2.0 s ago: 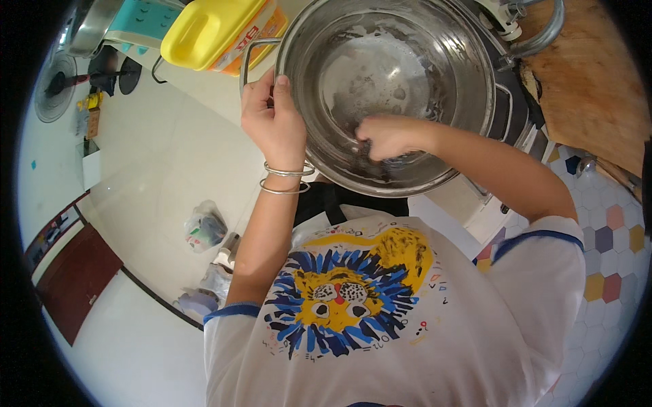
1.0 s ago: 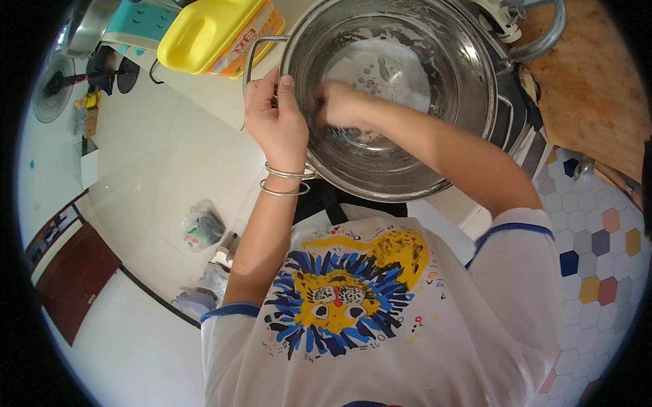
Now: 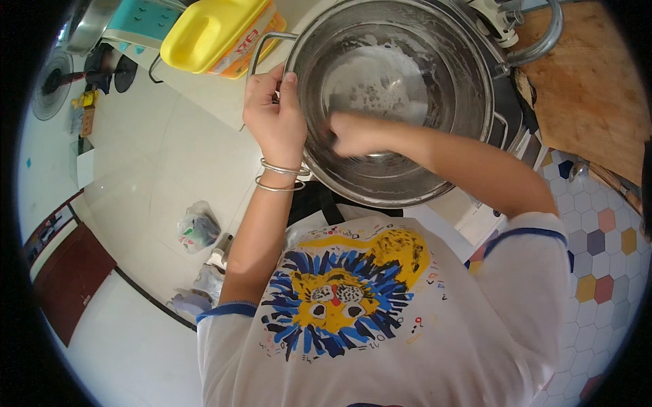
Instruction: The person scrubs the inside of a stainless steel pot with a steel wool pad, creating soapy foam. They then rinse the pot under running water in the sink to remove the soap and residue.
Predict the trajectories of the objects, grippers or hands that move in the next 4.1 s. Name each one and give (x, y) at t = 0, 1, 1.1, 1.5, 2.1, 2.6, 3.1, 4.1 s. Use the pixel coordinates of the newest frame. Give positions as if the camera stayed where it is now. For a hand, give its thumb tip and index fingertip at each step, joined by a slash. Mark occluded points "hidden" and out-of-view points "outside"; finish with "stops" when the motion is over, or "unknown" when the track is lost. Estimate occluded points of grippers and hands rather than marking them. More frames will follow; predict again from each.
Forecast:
steel wool pad: (327, 136) (351, 153) (346, 147) (333, 144) (316, 105) (330, 127) (320, 113) (387, 47)
right hand: (346, 144)/(338, 136) (353, 153)/(343, 145) (347, 145)/(338, 137) (333, 143)/(327, 134) (318, 108)/(317, 95) (339, 130)/(339, 127) (324, 111)/(322, 108) (392, 59)/(387, 52)

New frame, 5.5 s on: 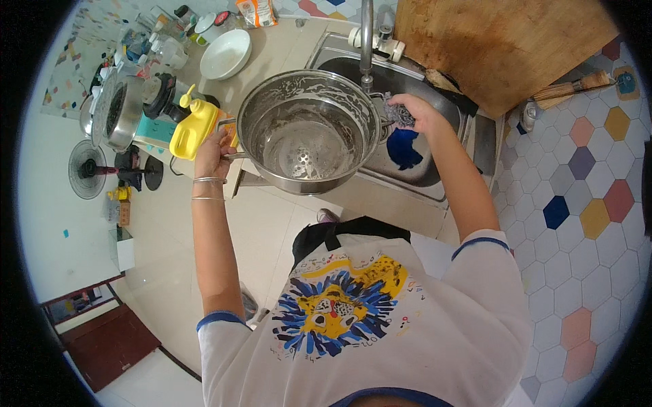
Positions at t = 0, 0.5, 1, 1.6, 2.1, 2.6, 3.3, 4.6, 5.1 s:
stainless steel pot: (309, 132) (348, 113) (367, 110) (369, 120) (387, 132) (395, 125) (373, 123) stops
steel wool pad: (398, 114) hidden hidden (433, 140) (446, 146) (395, 103) (347, 163) hidden hidden
left hand: (224, 127)/(224, 129) (273, 94)/(272, 102) (307, 84)/(302, 88) (310, 89)/(308, 96) (349, 110)/(330, 100) (346, 122)/(341, 104) (329, 116)/(321, 108) (328, 106)/(322, 110) (329, 106)/(322, 109)
right hand: (389, 100)/(390, 105) (384, 61)/(375, 43) (427, 65)/(423, 60) (432, 121)/(427, 128) (446, 126)/(447, 135) (386, 113)/(391, 107) (351, 161)/(347, 156) (334, 126)/(336, 124) (401, 119)/(401, 113)

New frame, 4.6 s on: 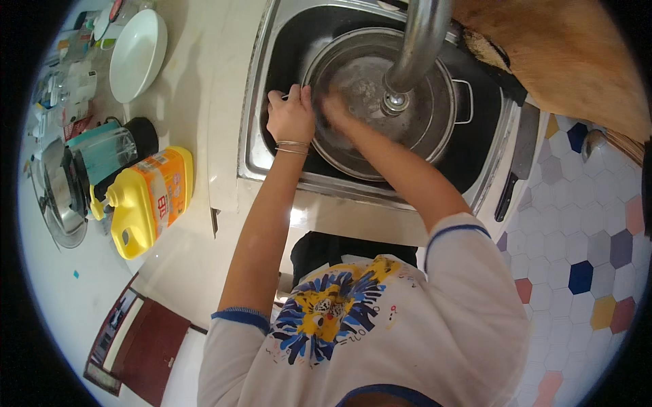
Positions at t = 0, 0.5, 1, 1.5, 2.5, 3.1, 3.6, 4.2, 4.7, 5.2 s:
stainless steel pot: (378, 104) (381, 105) (380, 105) (386, 109) (378, 107) (402, 115) (386, 110) (386, 113) (386, 117) (392, 118)
steel wool pad: hidden hidden hidden (360, 152) (469, 138) (476, 150) (474, 162) (436, 126) (420, 101) (415, 3)
left hand: (307, 87)/(298, 91) (309, 87)/(299, 90) (310, 87)/(301, 91) (337, 80)/(332, 69) (414, 155)/(409, 141) (407, 122)/(388, 128) (388, 78)/(362, 75) (373, 95)/(354, 96) (370, 105)/(351, 115) (379, 114)/(357, 127)
right hand: (319, 97)/(320, 91) (416, 86)/(413, 75) (341, 98)/(334, 93) (367, 162)/(363, 149) (480, 113)/(465, 112) (489, 125)/(468, 110) (489, 142)/(474, 131) (437, 124)/(441, 117) (423, 108)/(421, 103) (416, 4)/outside

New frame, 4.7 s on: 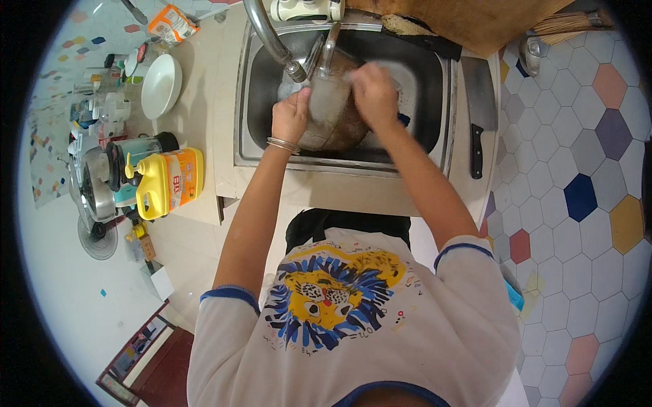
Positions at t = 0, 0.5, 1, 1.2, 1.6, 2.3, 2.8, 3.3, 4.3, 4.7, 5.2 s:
stainless steel pot: (328, 98) (333, 98) (332, 97) (336, 96) (341, 89) stops
steel wool pad: (351, 79) (321, 13) (357, 80) (334, 80) (334, 85) (334, 92) (332, 90) (329, 87) (342, 86) (353, 89) (352, 94)
left hand: (308, 89)/(304, 104) (318, 95)/(312, 112) (316, 95)/(311, 105) (323, 96)/(320, 106) (325, 88)/(325, 102) (325, 89)/(324, 104) (325, 92)/(323, 108) (329, 106)/(321, 118) (336, 111)/(324, 123) (329, 107)/(321, 124) (329, 106)/(321, 124)
right hand: (355, 84)/(353, 81) (320, 13)/(319, 9) (350, 72)/(350, 65) (335, 87)/(337, 84) (339, 80)/(340, 79) (336, 90)/(337, 86) (337, 80)/(336, 76) (334, 82)/(336, 78) (343, 87)/(344, 88) (356, 84)/(356, 84) (354, 81)/(354, 80)

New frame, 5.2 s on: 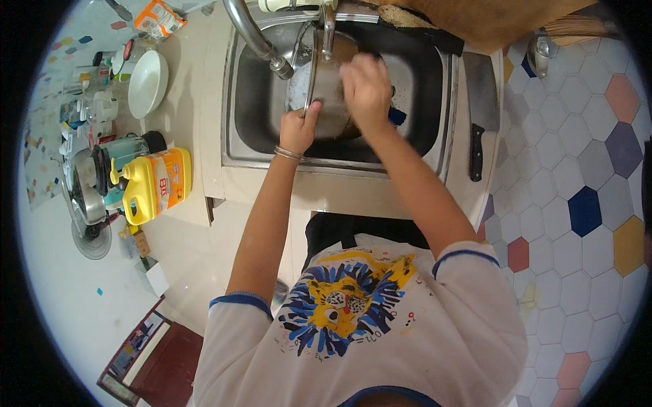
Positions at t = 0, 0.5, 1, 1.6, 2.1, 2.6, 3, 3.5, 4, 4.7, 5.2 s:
steel wool pad: (344, 91) (343, 97) (341, 103) hidden hidden hidden hidden (355, 91) (353, 90) (351, 89) (356, 57)
right hand: (346, 77)/(346, 76) (344, 69)/(349, 71) (340, 84)/(349, 91) (343, 68)/(342, 65) (343, 77)/(339, 69) (353, 60)/(350, 59) (351, 78)/(350, 76) (359, 85)/(359, 87) (357, 72)/(354, 71) (355, 83)/(354, 85) (358, 62)/(359, 63)

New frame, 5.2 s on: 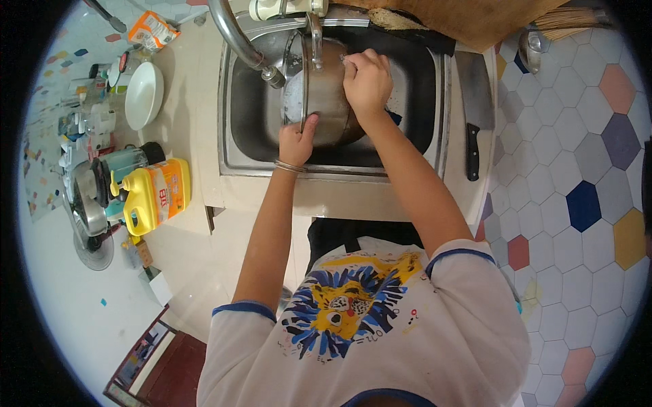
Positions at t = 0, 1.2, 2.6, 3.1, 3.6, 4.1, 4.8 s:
stainless steel pot: (328, 90) (327, 91) (315, 97) (315, 96) (315, 95) (319, 95) (323, 92)
steel wool pad: (347, 63) (340, 92) (338, 89) (337, 89) (335, 89) (322, 62) (327, 71)
left hand: (316, 118)/(308, 137) (316, 119)/(308, 136) (322, 286)/(322, 288) (321, 285)/(321, 288) (320, 285)/(321, 288) (281, 269)/(280, 270) (298, 123)/(300, 134)
right hand: (349, 68)/(350, 69) (344, 91)/(340, 85) (341, 91)/(338, 86) (339, 92)/(338, 87) (339, 93)/(338, 86) (323, 70)/(321, 70) (323, 82)/(325, 82)

